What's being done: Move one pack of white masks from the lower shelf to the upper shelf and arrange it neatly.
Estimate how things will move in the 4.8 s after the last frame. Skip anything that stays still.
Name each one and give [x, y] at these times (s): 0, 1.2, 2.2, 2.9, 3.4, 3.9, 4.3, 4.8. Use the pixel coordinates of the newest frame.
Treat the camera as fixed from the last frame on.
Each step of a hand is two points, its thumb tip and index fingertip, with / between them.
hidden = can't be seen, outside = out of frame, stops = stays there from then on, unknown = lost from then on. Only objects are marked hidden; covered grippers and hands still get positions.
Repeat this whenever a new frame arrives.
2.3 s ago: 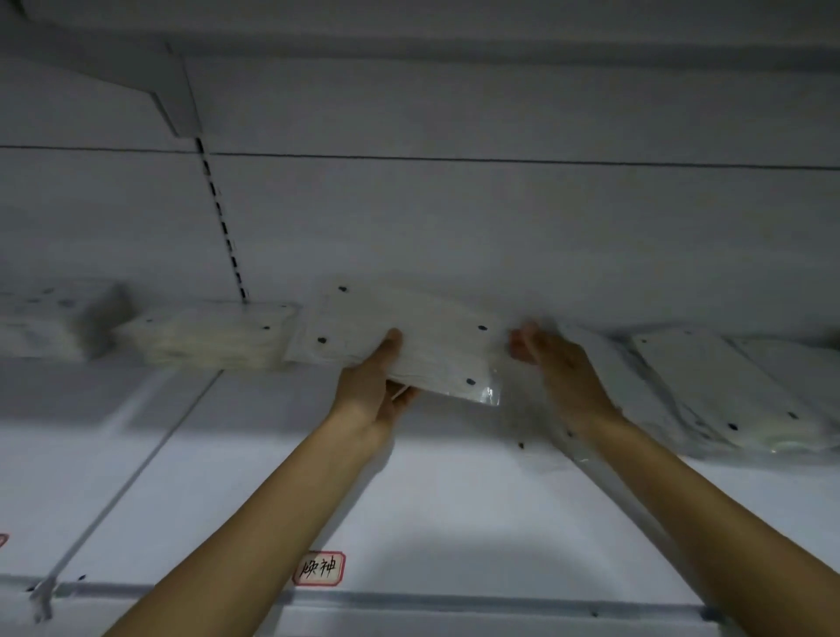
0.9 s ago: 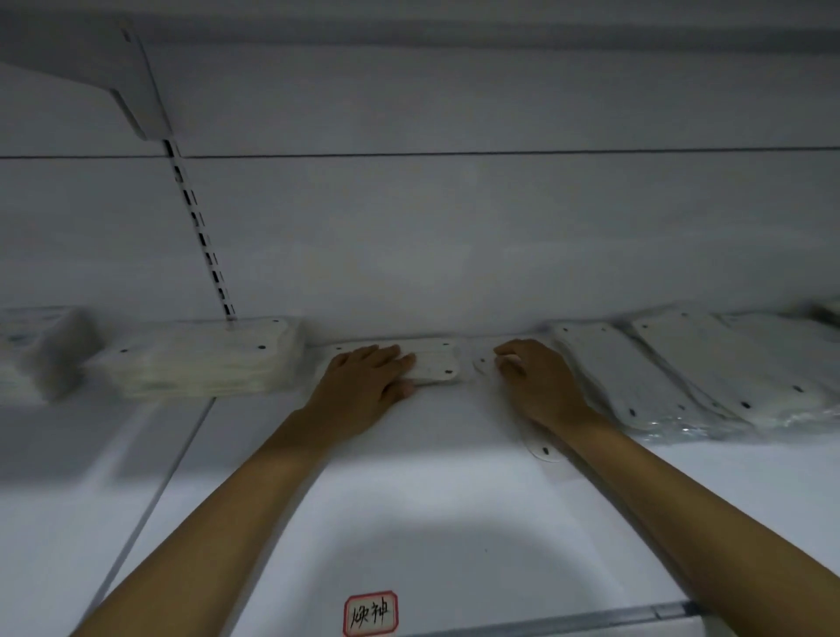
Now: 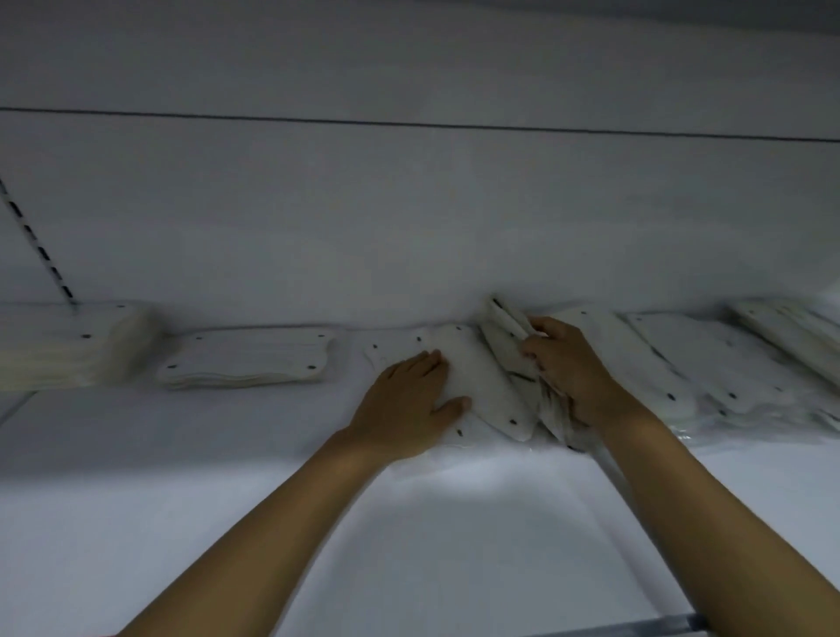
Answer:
pack of white masks: [525, 368] [514, 322] [371, 336] [359, 423] [359, 420] [253, 321] [253, 342] [253, 344]
left hand: [467, 394]/[447, 352] [518, 295]/[514, 311] [401, 335]/[389, 321] [280, 430]/[261, 393] [273, 428]/[266, 399] [159, 329]/[140, 292] [235, 377]/[246, 347] [234, 377]/[266, 335]
right hand: [523, 344]/[510, 335] [510, 318]/[505, 321] [435, 354]/[444, 337] [422, 423]/[461, 329] [447, 412]/[444, 401] [333, 327]/[344, 329] [315, 343]/[334, 337] [343, 328]/[366, 305]

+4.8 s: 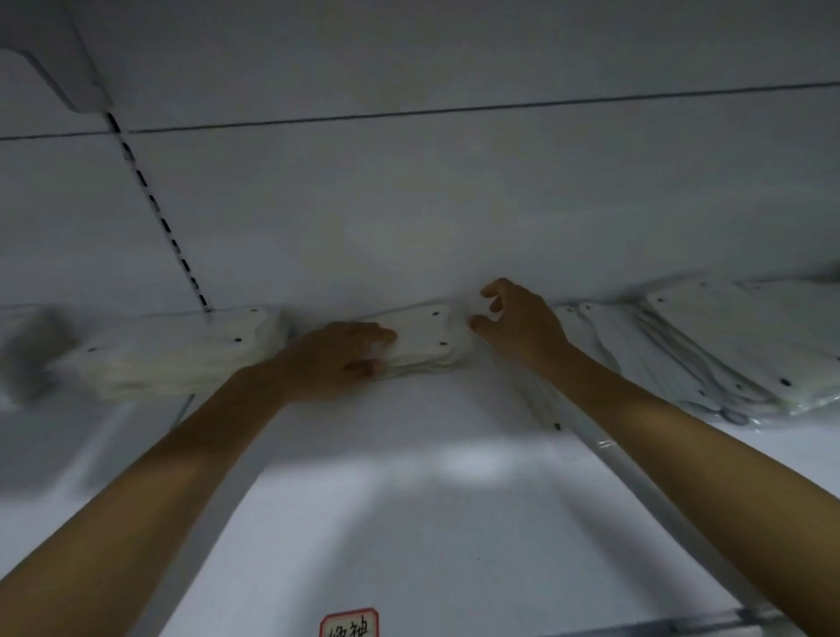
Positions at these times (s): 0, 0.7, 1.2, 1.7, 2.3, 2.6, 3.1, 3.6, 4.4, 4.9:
pack of white masks with black loop: [591, 348] [612, 361] [687, 372] [616, 349] [643, 339] [576, 315] [564, 343] [616, 328] [664, 276] [678, 276]
left hand: [388, 368]/[389, 328] [565, 329]/[524, 319] [614, 341]/[588, 342] [528, 300]/[525, 321] [585, 303]/[584, 310] [495, 299]/[506, 299] [492, 313]/[492, 302] [554, 323]/[548, 304] [604, 286]/[582, 268] [615, 272]/[594, 250]
right hand: [469, 316]/[483, 292] [606, 352]/[602, 325] [651, 312]/[646, 309] [678, 325]/[665, 303] [595, 343]/[590, 298] [607, 387]/[615, 347] [683, 317]/[664, 321] [634, 320]/[618, 316] [673, 299]/[674, 256] [635, 323]/[633, 284]

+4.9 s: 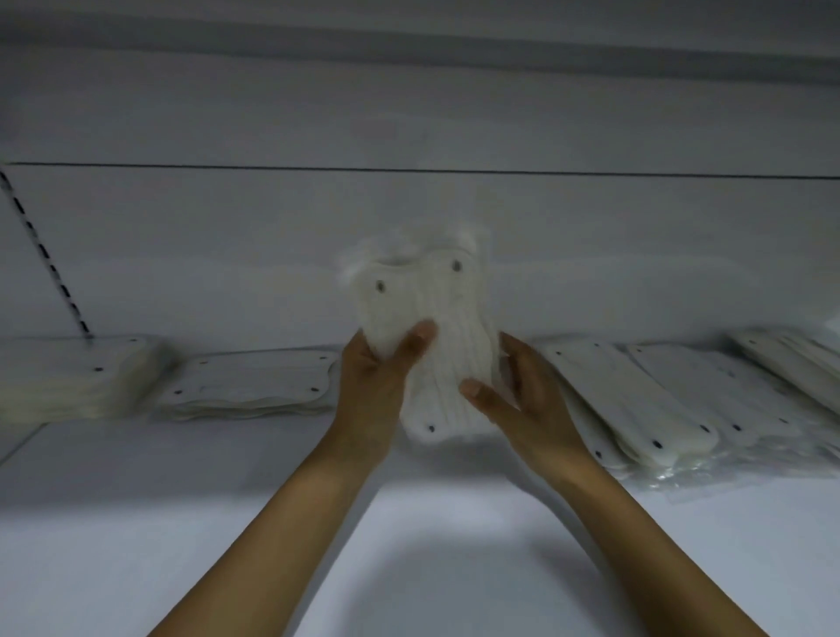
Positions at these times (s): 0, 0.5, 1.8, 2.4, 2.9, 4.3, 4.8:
pack of white masks with black loop: [430, 339] [441, 346] [413, 417] [401, 419] [361, 408] [339, 410] [351, 409]
left hand: [430, 330]/[426, 307] [382, 325]/[359, 292] [358, 442]/[343, 418] [360, 436]/[342, 413] [360, 337]/[364, 334] [312, 344]/[388, 356] [332, 354]/[385, 362]
right hand: [453, 379]/[473, 341] [507, 370]/[520, 353] [462, 420]/[483, 399] [406, 426]/[403, 381] [328, 417]/[333, 371] [367, 392]/[347, 364] [365, 399]/[350, 397]

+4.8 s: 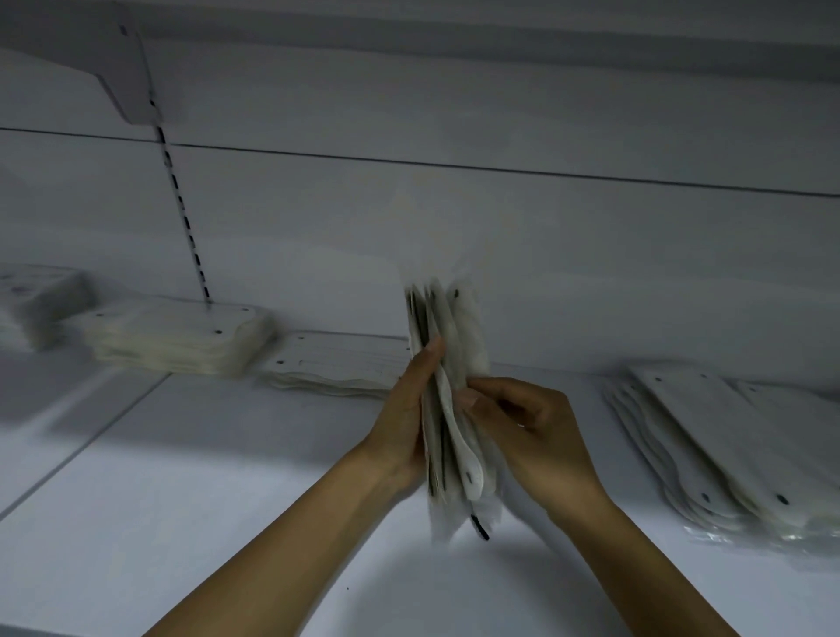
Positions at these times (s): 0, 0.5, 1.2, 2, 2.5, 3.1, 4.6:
pack of white masks with black loop: [451, 405] [457, 404] [467, 384] [507, 428] [509, 473] [508, 454] [470, 405]
left hand: [442, 348]/[487, 362] [447, 345]/[490, 365] [431, 336]/[460, 340] [556, 422]/[600, 321] [529, 449]/[553, 406] [430, 470]/[443, 416] [422, 426]/[403, 401]
right hand: [466, 396]/[453, 392] [465, 389]/[465, 393] [533, 378]/[523, 381] [556, 413]/[537, 400] [543, 450]/[559, 444] [558, 478]/[560, 461] [573, 433]/[586, 373]

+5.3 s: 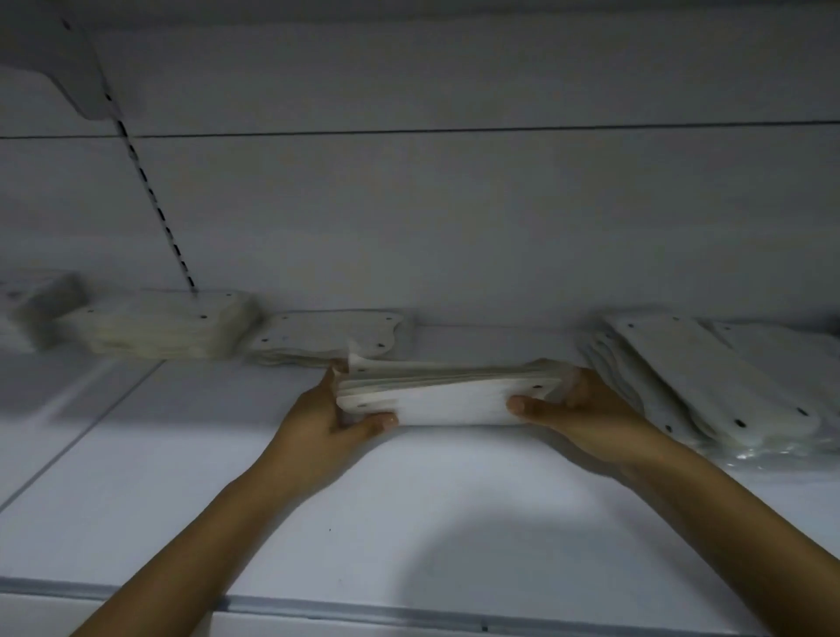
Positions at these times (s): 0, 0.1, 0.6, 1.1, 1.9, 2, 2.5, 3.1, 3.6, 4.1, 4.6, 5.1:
pack of white masks with black loop: [449, 394] [445, 399] [343, 314] [342, 324] [344, 323] [345, 326] [326, 325] stops
pack of cream-white masks: [709, 378] [709, 378] [709, 378] [709, 378] [709, 378] [709, 378] [709, 378] [709, 378] [709, 378] [805, 379] [707, 337] outside
left hand: [403, 415]/[378, 371] [385, 425]/[371, 386] [280, 345]/[270, 296] [319, 357]/[327, 313] [317, 335]/[327, 313] [316, 341]/[325, 318] [499, 354]/[503, 321] [785, 354]/[734, 313] [733, 360]/[690, 344] [695, 343]/[660, 335] [616, 327]/[615, 318] [799, 344]/[726, 317]
right hand: [509, 401]/[539, 403] [513, 403]/[526, 397] [371, 304]/[391, 309] [394, 307]/[418, 301] [362, 322]/[398, 307] [366, 323]/[404, 304] [521, 332]/[530, 316] [812, 335]/[800, 333] [756, 363]/[730, 349] [745, 375]/[733, 343] [812, 339]/[792, 324] [808, 337]/[822, 317]

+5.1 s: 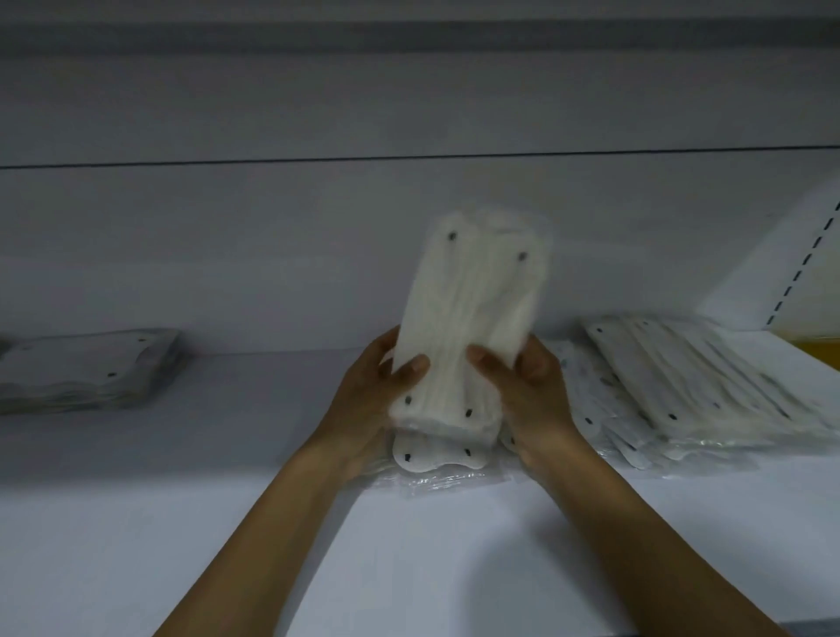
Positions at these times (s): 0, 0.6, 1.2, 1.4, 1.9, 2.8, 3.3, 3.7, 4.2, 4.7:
pack of cream-white masks: [466, 326] [405, 341] [223, 362] outside hidden outside outside outside outside outside
left hand: [436, 361]/[421, 335] [471, 403]/[444, 355] [174, 413]/[218, 375] outside unknown
right hand: [467, 352]/[474, 333] [478, 382]/[455, 345] [216, 468]/[183, 451] outside unknown

